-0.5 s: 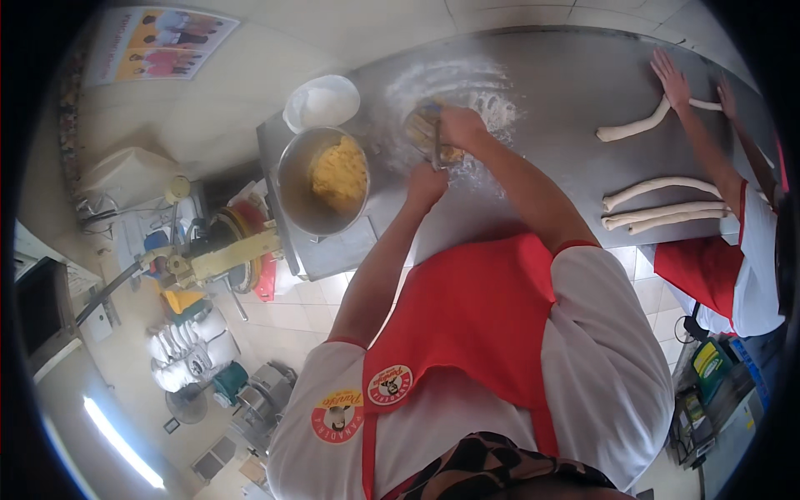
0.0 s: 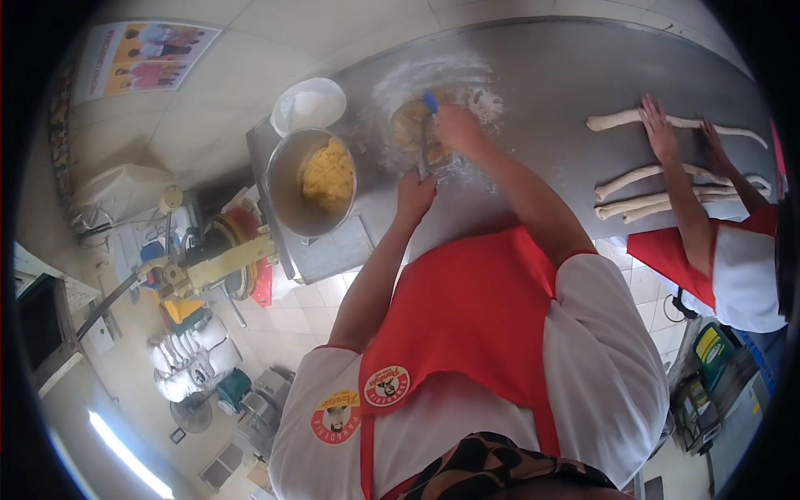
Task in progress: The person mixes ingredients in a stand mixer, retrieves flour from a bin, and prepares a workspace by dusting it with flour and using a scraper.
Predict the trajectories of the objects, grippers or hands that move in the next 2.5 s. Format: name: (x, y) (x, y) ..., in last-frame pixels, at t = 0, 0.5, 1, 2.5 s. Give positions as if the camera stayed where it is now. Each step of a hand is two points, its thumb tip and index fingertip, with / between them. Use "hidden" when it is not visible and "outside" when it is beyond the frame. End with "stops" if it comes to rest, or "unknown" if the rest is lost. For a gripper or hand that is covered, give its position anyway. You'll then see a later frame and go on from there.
blue plastic scraper: (430, 102) (443, 135) (440, 139) (424, 107)
left hand: (429, 176)/(427, 183) (427, 169)/(424, 171) stops
right hand: (439, 118)/(446, 117) (466, 142)/(454, 130) (462, 142)/(447, 132) (448, 117)/(440, 105)

